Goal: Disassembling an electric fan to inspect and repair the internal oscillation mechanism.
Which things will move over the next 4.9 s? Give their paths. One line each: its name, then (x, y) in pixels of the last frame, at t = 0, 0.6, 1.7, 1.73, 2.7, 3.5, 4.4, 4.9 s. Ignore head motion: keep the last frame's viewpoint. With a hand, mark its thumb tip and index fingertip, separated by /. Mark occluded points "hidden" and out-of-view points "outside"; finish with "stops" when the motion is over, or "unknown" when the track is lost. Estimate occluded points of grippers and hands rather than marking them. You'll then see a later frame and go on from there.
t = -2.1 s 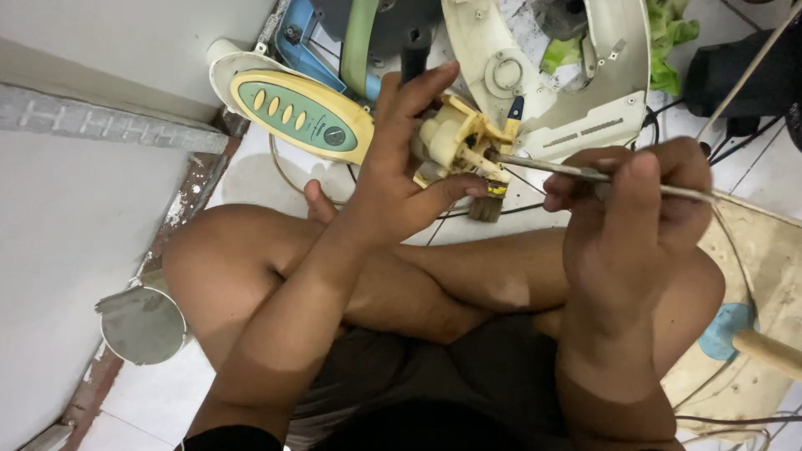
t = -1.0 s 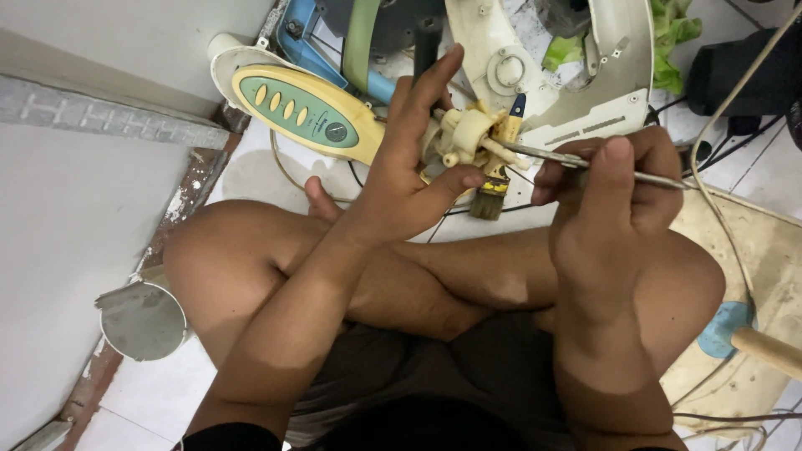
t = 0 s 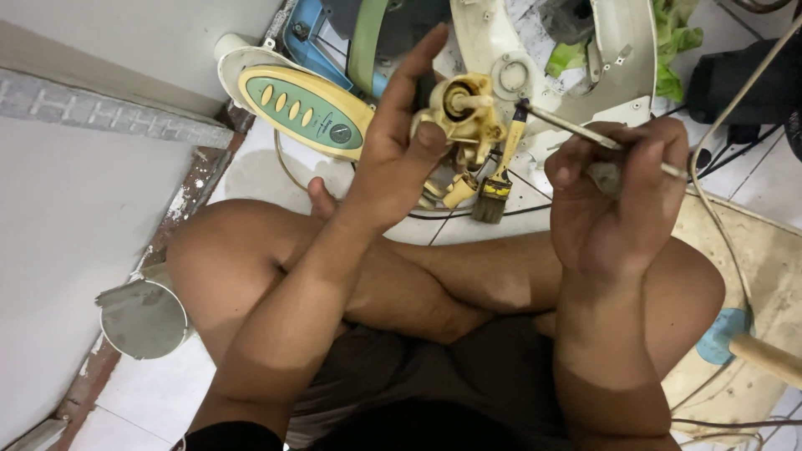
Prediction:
cream plastic gearbox housing: (461, 113) (473, 126) (460, 130) (460, 130) (467, 142) (479, 146) (490, 197) (495, 155)
metal screwdriver shaft: (604, 140) (568, 147) (580, 178) (579, 178) (565, 154) (543, 225) (618, 191) (577, 230)
black screwdriver handle: (426, 53) (444, 70) (422, 61) (422, 61) (440, 58) (447, 77) (498, 117) (453, 88)
small gray gearbox cover: hidden hidden hidden hidden hidden (562, 264) (631, 220) hidden
left hand: (431, 130)/(438, 35) (438, 120)/(465, 55) (468, 145)/(440, 40) (470, 147)/(441, 42) (471, 150)/(465, 76) (497, 181)/(498, 110) (492, 225)/(518, 164) (500, 180)/(508, 120)
right hand: (651, 145)/(629, 151) (590, 156)/(586, 148) (613, 177)/(606, 175) (609, 179)/(605, 175) (592, 123)/(573, 165) (527, 214)/(533, 213) (588, 176)/(603, 176) (571, 184)/(578, 220)

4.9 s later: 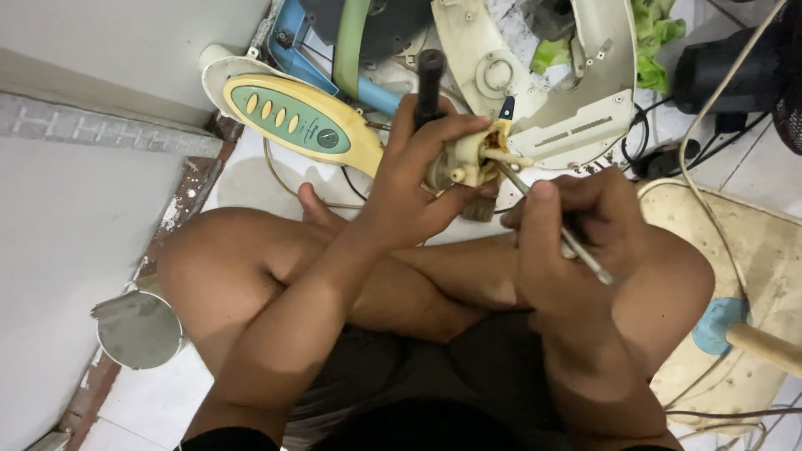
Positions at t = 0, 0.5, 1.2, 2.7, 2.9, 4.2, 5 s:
cream plastic gearbox housing: (474, 154) (470, 165) (466, 151) (457, 169) (462, 207) (432, 233) (430, 234)
metal screwdriver shaft: (555, 225) (548, 215) (636, 148) (607, 103) (625, 106) (615, 129) (606, 130)
black screwdriver handle: (429, 90) (454, 92) (438, 83) (452, 87) (484, 125) (484, 175) (480, 174)
small gray gearbox cover: hidden hidden (635, 187) (611, 139) (624, 140) (616, 155) (607, 155)
left hand: (481, 179)/(483, 119) (467, 187)/(479, 139) (475, 180)/(476, 115) (459, 188)/(476, 142) (457, 222)/(487, 188) (414, 242)/(463, 229) (417, 244)/(458, 229)
right hand: (547, 180)/(556, 216) (516, 181)/(542, 213) (661, 147)/(653, 138) (666, 75)/(616, 91) (694, 78)/(645, 98) (669, 99)/(628, 119) (658, 96)/(618, 117)

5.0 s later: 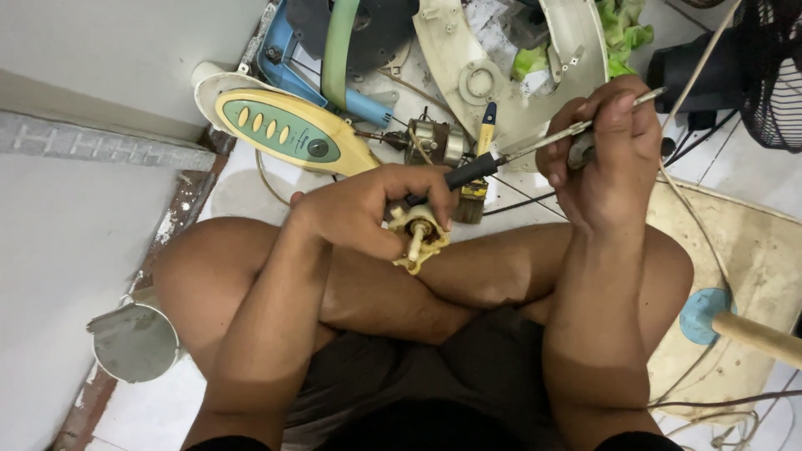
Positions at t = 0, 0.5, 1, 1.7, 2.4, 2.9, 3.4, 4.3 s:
cream plastic gearbox housing: (419, 233) (418, 232) (441, 217) (447, 172) (427, 119) (441, 138) (440, 155) (443, 188)
metal screwdriver shaft: (578, 128) (565, 140) (526, 110) (448, 67) (364, 22) (407, 34) hidden hidden
black screwdriver handle: (464, 174) (465, 176) (474, 148) (435, 117) (381, 93) (407, 104) (409, 152) (417, 166)
small gray gearbox cover: (580, 152) (564, 164) hidden hidden (517, 117) (494, 131) (470, 148) (450, 174)
left hand: (407, 243)/(446, 227) (407, 243)/(446, 224) (441, 232)/(468, 197) (457, 188)/(458, 151) (446, 139)/(418, 88) (460, 159)/(447, 109) (455, 178)/(457, 130) (455, 201)/(468, 155)
right hand: (621, 95)/(589, 116) (588, 105)/(561, 139) (572, 96)/(529, 91) (547, 87)/(506, 90) (497, 145)/(525, 100) (471, 152)/(498, 106) (467, 164)/(474, 139) (465, 182)/(457, 159)

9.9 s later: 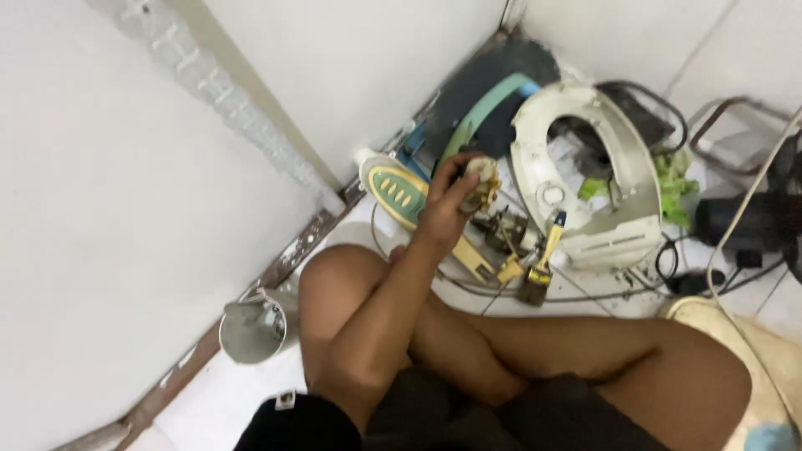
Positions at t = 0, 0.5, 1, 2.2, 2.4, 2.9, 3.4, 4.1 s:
cream plastic gearbox housing: (480, 187) (469, 195) (477, 197) (487, 206) (488, 207) (483, 208) (535, 207) (542, 216)
small gray gearbox cover: (480, 169) (469, 177) (477, 186) hidden hidden hidden (534, 200) (551, 214)
yellow paintbrush with blue tip: (543, 263) (543, 263) (543, 263) (563, 244) (574, 229) (582, 228) (613, 228) (581, 242)
left hand: (476, 172)/(478, 154) (463, 184)/(461, 168) (476, 198)/(473, 170) (475, 180)/(494, 178) (483, 182)/(499, 182) (479, 182)/(497, 184) (541, 219)/(536, 183) (544, 231)/(554, 188)

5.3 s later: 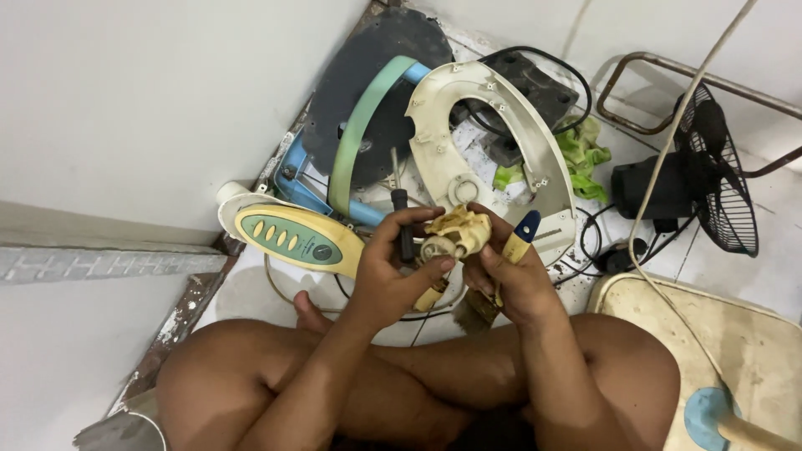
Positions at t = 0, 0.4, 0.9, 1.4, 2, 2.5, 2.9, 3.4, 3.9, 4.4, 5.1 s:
cream plastic gearbox housing: (459, 233) (455, 238) (458, 237) (454, 237) (458, 236) (457, 235) (455, 233) (449, 232) (437, 232) (404, 215) (452, 358)
metal screwdriver shaft: (396, 168) (384, 168) (387, 168) (407, 174) (429, 177) (404, 173) (396, 164) (393, 162) (393, 162) (361, 156) (495, 237)
black screwdriver handle: (403, 224) (407, 226) (407, 222) (409, 220) (421, 221) (410, 219) (408, 222) (407, 222) (408, 220) (375, 216) (463, 276)
small gray gearbox cover: hidden hidden hidden hidden hidden hidden hidden (467, 229) (437, 220) (405, 210) (460, 361)
yellow paintbrush with blue tip: (503, 269) (501, 264) (505, 259) (501, 257) (504, 260) (496, 261) (496, 266) (499, 268) (479, 276) (502, 241) hidden
left hand: (452, 264)/(429, 217) (456, 265)/(435, 223) (437, 243)/(429, 208) (463, 267)/(446, 225) (460, 260)/(456, 225) (462, 265)/(449, 223) (445, 252)/(436, 213) (446, 263)/(432, 208) (445, 258)/(428, 197) (416, 239)/(395, 192) (453, 387)/(469, 329)
right hand: (482, 251)/(470, 207) (475, 243)/(462, 206) (486, 226)/(471, 209) (477, 227)/(468, 209) (480, 231)/(472, 215) (463, 243)/(467, 203) (452, 259)/(470, 204) (448, 271)/(480, 218) (442, 256)/(449, 229) (478, 250)/(484, 223) (493, 243)/(462, 254)

